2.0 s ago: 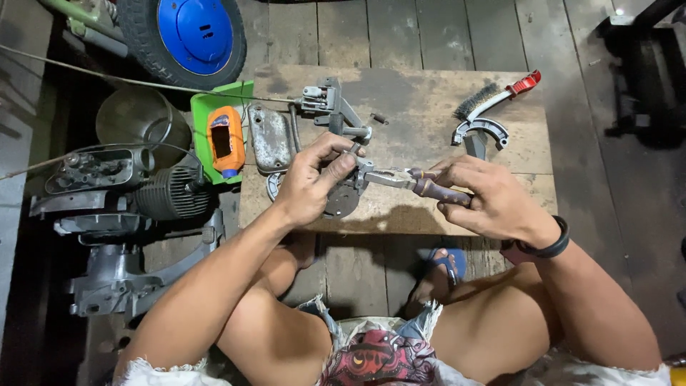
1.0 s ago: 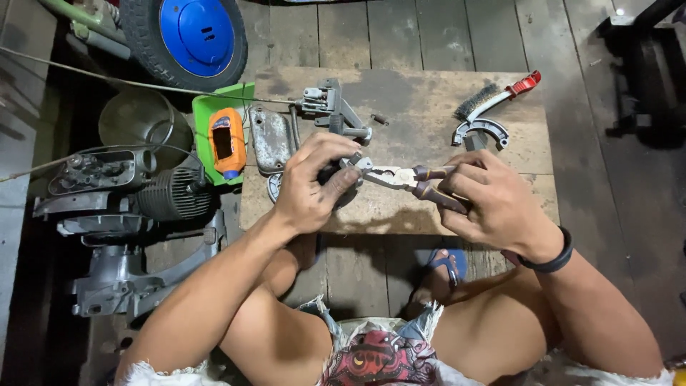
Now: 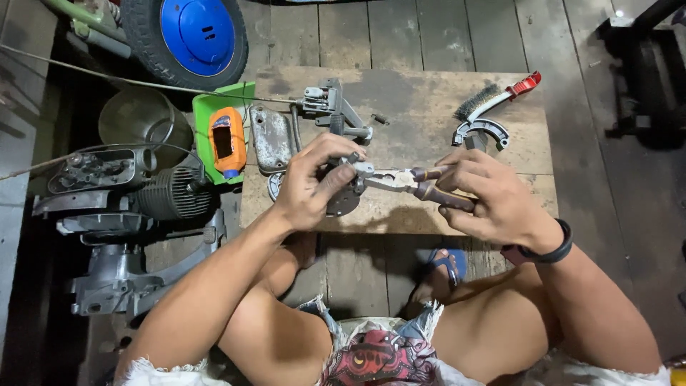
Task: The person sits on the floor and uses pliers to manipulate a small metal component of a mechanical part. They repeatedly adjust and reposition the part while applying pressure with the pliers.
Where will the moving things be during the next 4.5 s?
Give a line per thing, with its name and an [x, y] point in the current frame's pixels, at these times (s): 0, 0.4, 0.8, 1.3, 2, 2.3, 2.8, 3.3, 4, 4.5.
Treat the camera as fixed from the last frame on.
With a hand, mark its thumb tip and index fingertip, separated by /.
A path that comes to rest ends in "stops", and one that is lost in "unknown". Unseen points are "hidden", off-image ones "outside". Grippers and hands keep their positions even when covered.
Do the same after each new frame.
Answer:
grey metal plate with lever mechanism: [345, 184] [348, 180] [348, 180] [349, 180] [349, 180] [349, 180] [348, 174] [342, 169] [345, 180] [346, 180]
left hand: [351, 168]/[360, 159] [358, 147]/[364, 149] [352, 141]/[361, 144] [354, 142]/[364, 147] [356, 142]/[364, 148] [358, 142]/[365, 149] [362, 154]/[359, 147] [364, 173]/[357, 147] [356, 175]/[362, 161] [360, 182]/[365, 164]
right hand: [444, 205]/[446, 197] [443, 198]/[445, 190] [448, 198]/[446, 189] [441, 199]/[442, 188] [442, 198]/[441, 187] [444, 198]/[442, 189] [443, 200]/[446, 187] [437, 193]/[441, 183] [443, 196]/[443, 191] [442, 195]/[446, 193]

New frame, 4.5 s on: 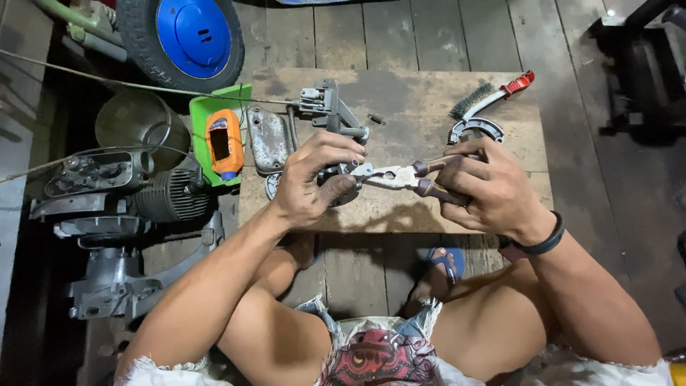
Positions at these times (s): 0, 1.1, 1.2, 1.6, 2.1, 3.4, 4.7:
left hand: [356, 180]/[361, 161] [342, 165]/[354, 156] [344, 166]/[354, 157] [348, 169]/[354, 159] [349, 168]/[354, 157] stops

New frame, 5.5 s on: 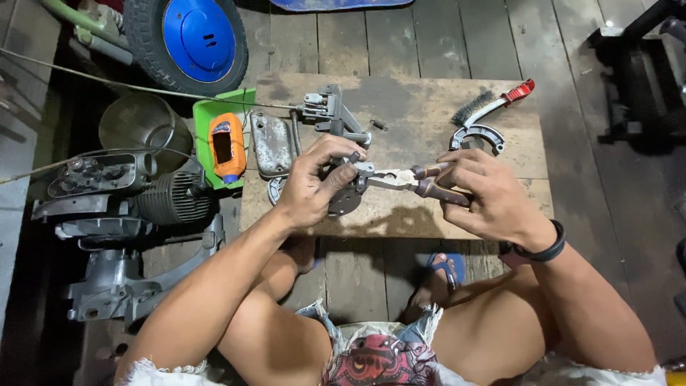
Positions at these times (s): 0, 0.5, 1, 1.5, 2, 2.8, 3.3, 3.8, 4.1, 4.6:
long-nose pliers with purple handles: [420, 181] [420, 182] [416, 170] [455, 91] outside [429, 114] [416, 122] [402, 114] [404, 114] [407, 111]
grey metal plate with lever mechanism: [346, 184] [348, 185] [345, 167] [324, 108] outside [347, 105] [352, 114] stops
left hand: [355, 168]/[360, 159] [354, 163]/[361, 156] [358, 154]/[354, 143] [311, 71]/[322, 80] outside [340, 68]/[350, 69] [343, 82]/[353, 82] [338, 88]/[346, 86] [340, 87]/[348, 87] [346, 88]/[351, 87]
right hand: [448, 198]/[445, 194] [442, 200]/[447, 196] [441, 193]/[448, 187] [457, 123]/[465, 125] [464, 17]/[477, 22] [436, 138]/[446, 123] [431, 141]/[436, 128] [417, 132]/[422, 119] [419, 131]/[424, 119] [422, 130]/[429, 117]

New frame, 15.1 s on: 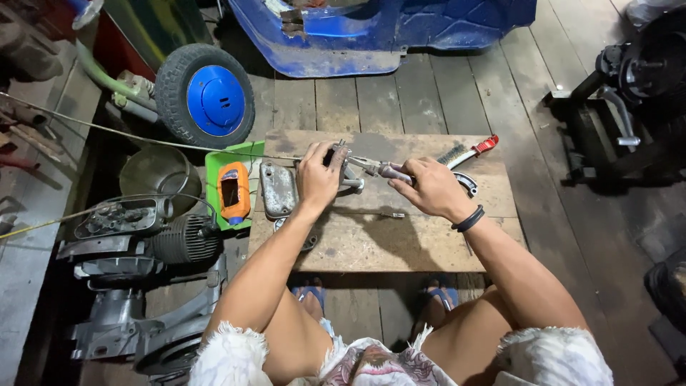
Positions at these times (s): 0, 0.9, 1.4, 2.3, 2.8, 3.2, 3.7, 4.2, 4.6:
left hand: [345, 149]/[340, 146] [340, 153]/[345, 153] [337, 149]/[340, 149] [339, 149]/[338, 147] [338, 151]/[340, 150] [340, 150]/[342, 150] [342, 153]/[340, 151] [352, 157]/[345, 150] [325, 142]/[328, 141]

